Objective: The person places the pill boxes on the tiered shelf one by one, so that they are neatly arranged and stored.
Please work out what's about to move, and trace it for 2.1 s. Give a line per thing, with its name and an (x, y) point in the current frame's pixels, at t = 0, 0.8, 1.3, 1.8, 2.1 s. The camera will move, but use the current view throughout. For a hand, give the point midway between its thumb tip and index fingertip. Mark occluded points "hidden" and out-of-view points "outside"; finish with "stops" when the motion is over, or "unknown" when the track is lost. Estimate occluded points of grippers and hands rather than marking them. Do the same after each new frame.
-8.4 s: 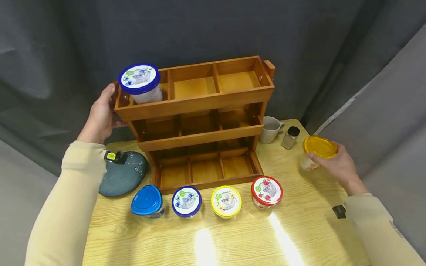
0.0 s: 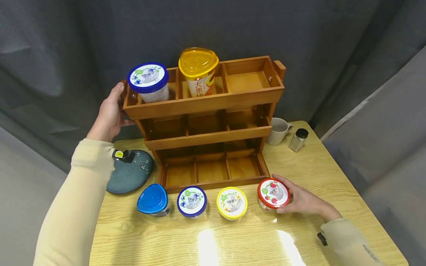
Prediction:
strawberry cup with round red lid: (273, 195) (275, 197) (283, 190) (297, 170) (303, 154)
right hand: (279, 190) (279, 193) (289, 186) (303, 166) (311, 150)

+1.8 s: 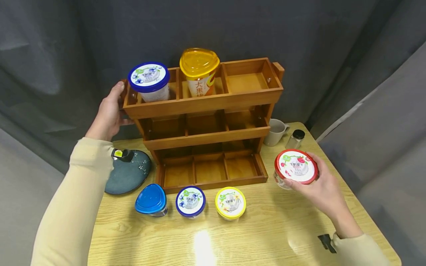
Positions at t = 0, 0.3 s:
strawberry cup with round red lid: (295, 169) (302, 154)
right hand: (301, 165) (309, 150)

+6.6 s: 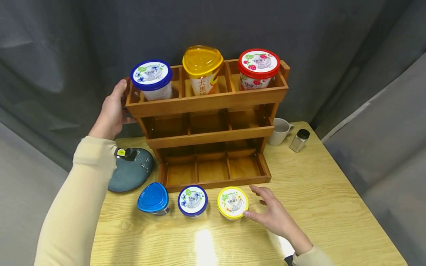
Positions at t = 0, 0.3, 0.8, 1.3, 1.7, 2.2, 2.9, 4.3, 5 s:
white cup with round yellow lid: (233, 203) (233, 203) (233, 203) (233, 203) (234, 203) (236, 190) (220, 166) (177, 162) (177, 166)
right hand: (252, 197) (247, 201) (243, 201) (240, 201) (240, 201) (244, 188) (228, 165) (185, 160) (186, 164)

